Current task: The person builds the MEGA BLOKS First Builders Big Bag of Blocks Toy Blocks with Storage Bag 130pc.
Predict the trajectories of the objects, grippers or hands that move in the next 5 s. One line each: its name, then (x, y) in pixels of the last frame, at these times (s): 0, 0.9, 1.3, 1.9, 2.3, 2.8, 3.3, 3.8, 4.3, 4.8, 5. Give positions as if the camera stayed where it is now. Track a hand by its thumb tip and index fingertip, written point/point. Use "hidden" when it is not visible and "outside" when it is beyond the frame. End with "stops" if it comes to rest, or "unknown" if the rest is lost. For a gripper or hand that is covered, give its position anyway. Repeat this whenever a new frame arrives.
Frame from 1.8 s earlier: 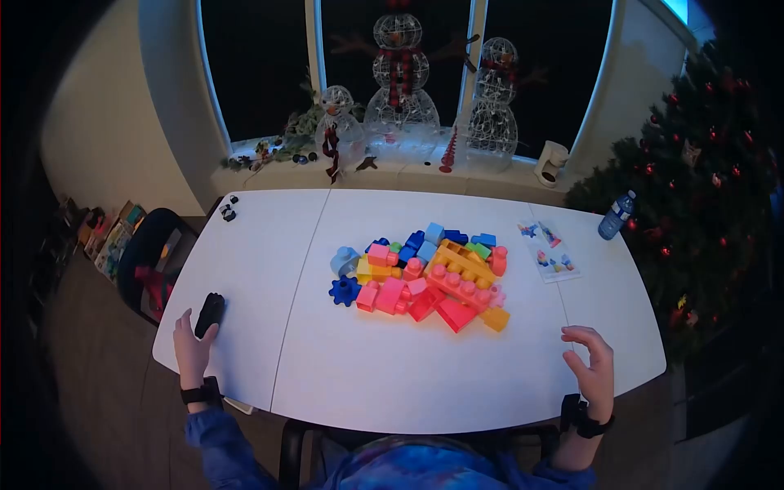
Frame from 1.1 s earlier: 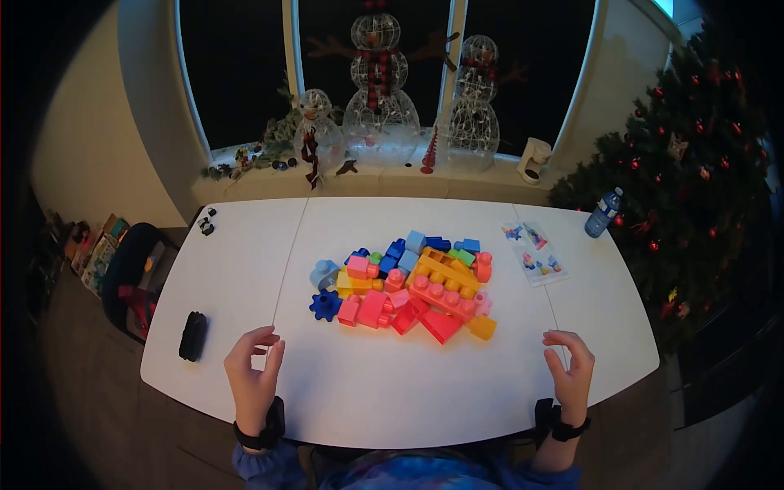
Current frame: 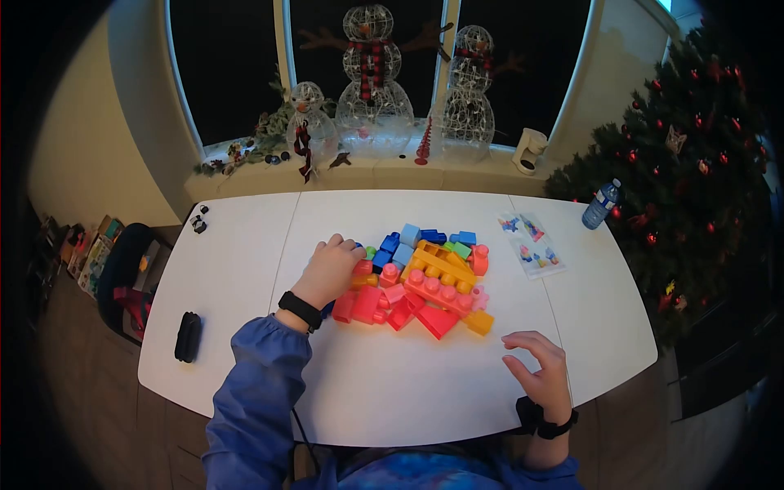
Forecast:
pink single-stud block: (363, 267) (384, 368) stops
pink single-stud block: (343, 306) (345, 304) (351, 303) (418, 355) (404, 368) stops
pink single-stud block: (390, 274) (390, 274) (390, 274) (390, 274) (390, 274) (392, 271) (403, 303) (435, 361) (422, 368) stops
left hand: (352, 271)/(361, 256) (357, 315)/(346, 294) (349, 314)/(342, 288) (390, 377)/(389, 345) (387, 380)/(386, 360) (393, 274)/(384, 260) (409, 315)/(395, 300) (403, 379)/(395, 346) (397, 375)/(394, 353) (393, 303)/(390, 288) (388, 311)/(381, 291)
right hand: (507, 359)/(508, 342) (474, 373)/(476, 357) (464, 374)/(464, 348) (421, 368)/(419, 344) (406, 380)/(406, 361) (417, 378)/(417, 348) (430, 354)/(438, 317) (438, 373)/(436, 350) (422, 380)/(420, 357) (444, 372)/(445, 350) (448, 365)/(449, 337)

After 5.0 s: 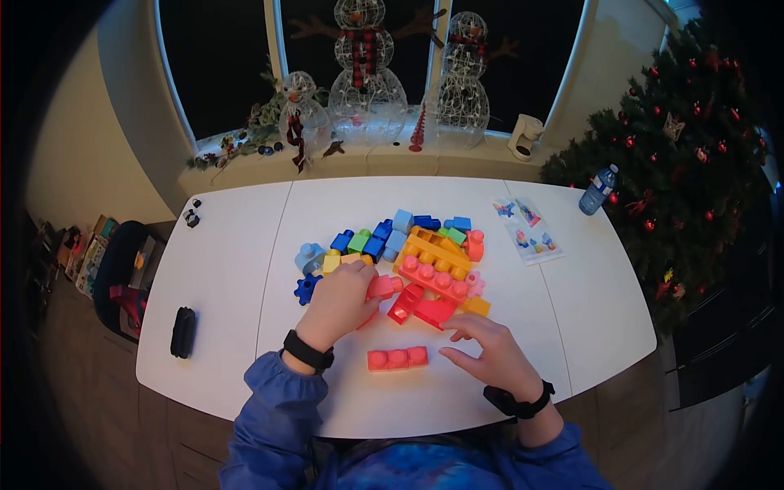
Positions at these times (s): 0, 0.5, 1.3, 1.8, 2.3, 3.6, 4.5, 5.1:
pink single-stud block: (383, 288) (444, 335) (439, 349) stops
red sloped block: (405, 303) (405, 303) (405, 303) (410, 297) (425, 321) (368, 372) (364, 371) (370, 374)
red two-stud block: (369, 317) (369, 317) (369, 317) (369, 317) (369, 317) (369, 317) (399, 357) (416, 379)
left hand: (381, 299)/(374, 279) (405, 367)/(396, 328) (393, 364)/(389, 345) (414, 303)/(398, 282) (409, 348)/(423, 334) (357, 375)/(353, 348) (389, 379)/(397, 327) (382, 392)/(383, 337)
right hand: (443, 354)/(444, 325) (447, 350)/(445, 324) (429, 364)/(429, 340) (440, 359)/(445, 333) (445, 325)/(446, 306) (446, 356)/(449, 339) (432, 351)/(423, 323) (432, 386)/(433, 370)

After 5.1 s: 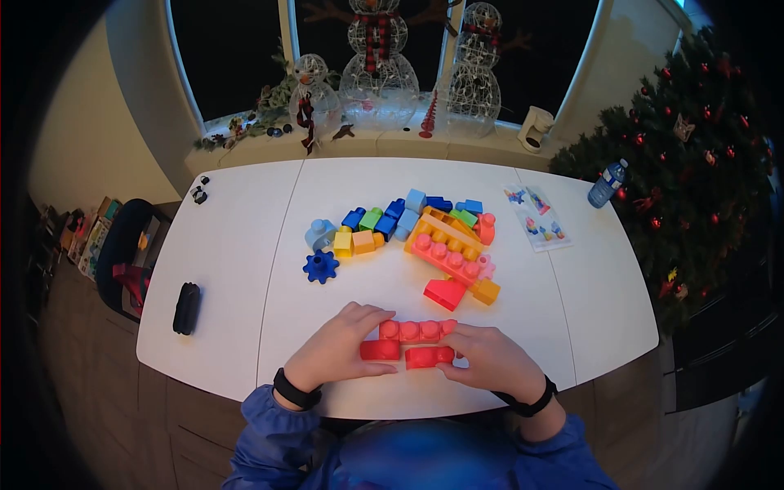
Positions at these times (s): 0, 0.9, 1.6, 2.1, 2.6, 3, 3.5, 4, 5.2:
red sloped block: (445, 293) (438, 291) (438, 297) (442, 322) (467, 350) (460, 348) (460, 341) (463, 339) (467, 338)
long orange-yellow four-stud block: (447, 235) (447, 235) (447, 235) (447, 235) (447, 235) (447, 235) (447, 235) (447, 235) (440, 261)
left hand: (391, 371)/(394, 314) (400, 363)/(400, 320) (417, 338)/(408, 274) (420, 354)/(428, 293) (390, 367)/(385, 316) (399, 367)/(394, 315) (406, 360)/(405, 315) (404, 360)/(404, 312) (398, 296)/(396, 244)
right hand: (442, 366)/(443, 349) (441, 305)/(437, 284) (448, 315)/(447, 280) (441, 340)/(449, 304) (471, 363)/(470, 341) (454, 362)/(454, 314) (449, 362)/(448, 310) (449, 357)/(448, 309) (472, 291)/(469, 263)

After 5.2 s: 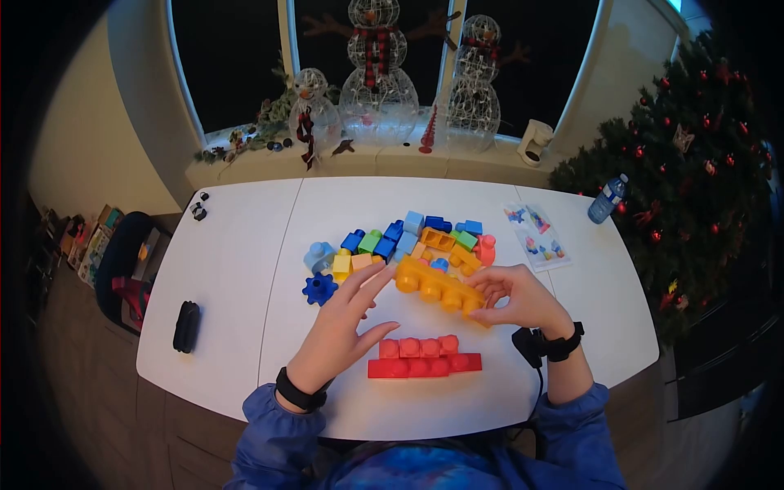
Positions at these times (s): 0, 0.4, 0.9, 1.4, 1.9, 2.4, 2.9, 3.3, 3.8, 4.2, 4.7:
red sloped block: (388, 369) (388, 369) (388, 369) (388, 369) (388, 369) (384, 369) (380, 369) (377, 369) (375, 369) (372, 364) (371, 360)
long orange-yellow four-stud block: (439, 288) (424, 326) (422, 343) stops
long pink four-stud block: (431, 261) (431, 261) (431, 261) (431, 261) (447, 285) (431, 365) (432, 368) (430, 368) (429, 367) (424, 364) (423, 362)
left hand: (396, 324)/(394, 274) (392, 343)/(391, 313) (392, 357)/(390, 336) (391, 356)/(391, 335) (390, 353)/(387, 314) (393, 378)/(400, 360) (394, 379)/(400, 366) (394, 380)/(392, 337) (397, 380)/(387, 335) (390, 374)/(386, 332) (389, 368)/(387, 329)
right hand: (470, 318)/(467, 289) (460, 342)/(452, 314) (454, 351)/(447, 331) (460, 330)/(461, 306) (473, 310)/(476, 291) (466, 372)/(465, 356) (464, 373)/(464, 361) (458, 376)/(458, 344) (463, 372)/(460, 346) (456, 369)/(460, 344) (454, 366)/(462, 345)

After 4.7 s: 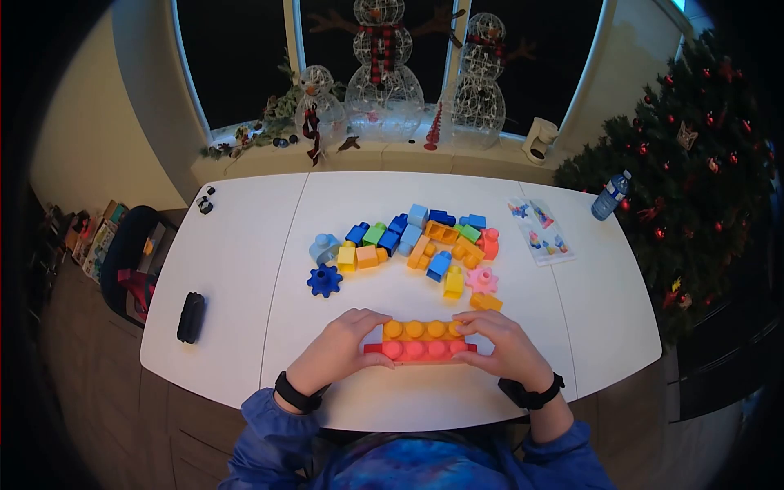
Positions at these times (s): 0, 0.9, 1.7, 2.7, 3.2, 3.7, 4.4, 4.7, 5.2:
long pink four-stud block: (425, 350) (394, 349) stops
orange-yellow single-stud block: (369, 256) (387, 306) (394, 323) stops
orange-yellow two-stud block: (468, 252) (468, 252) (468, 252) (456, 263) (415, 336) stops
orange-yellow two-stud block: (421, 254) (421, 254) (421, 254) (421, 254) (421, 254) (421, 254) (422, 248) (440, 280) (438, 336)
left hand: (391, 358)/(390, 318) (380, 327)/(389, 288) (399, 367)/(399, 304) (399, 363)/(400, 312) (399, 362)/(398, 314) (399, 363)/(398, 316) (399, 362)/(398, 316) (400, 363)/(398, 318) (396, 363)/(400, 310)
right hand: (456, 356)/(464, 336) (456, 358)/(464, 336) (458, 356)/(462, 332) (459, 288)/(453, 244) (417, 362)/(416, 319) (426, 335)/(420, 292) (422, 267)/(424, 232) (449, 304)/(433, 261) (439, 359)/(426, 314)

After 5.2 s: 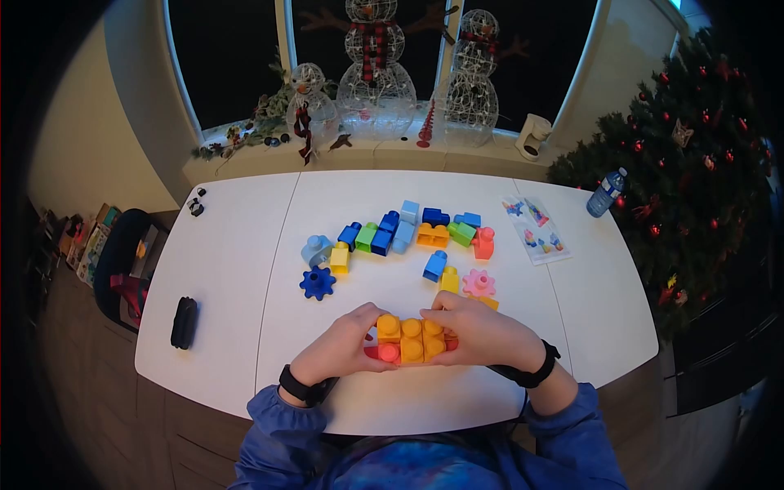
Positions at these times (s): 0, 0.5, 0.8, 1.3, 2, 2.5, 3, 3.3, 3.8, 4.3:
orange-yellow single-stud block: (479, 307) (479, 307) (479, 307) (479, 307) (458, 322) stops
orange-yellow two-stud block: (434, 235) (434, 235) (434, 235) (434, 235) (434, 235) (434, 235) (425, 239) (426, 241) (432, 273) (420, 323)
right hand: (435, 362)/(421, 317) (435, 302)/(436, 270) (424, 260)/(428, 244) (462, 280)/(473, 262) (465, 336)/(457, 306) (456, 280)/(453, 265) (428, 244)/(431, 232) (425, 252)/(429, 233) (440, 288)/(426, 254) (434, 338)/(420, 319)

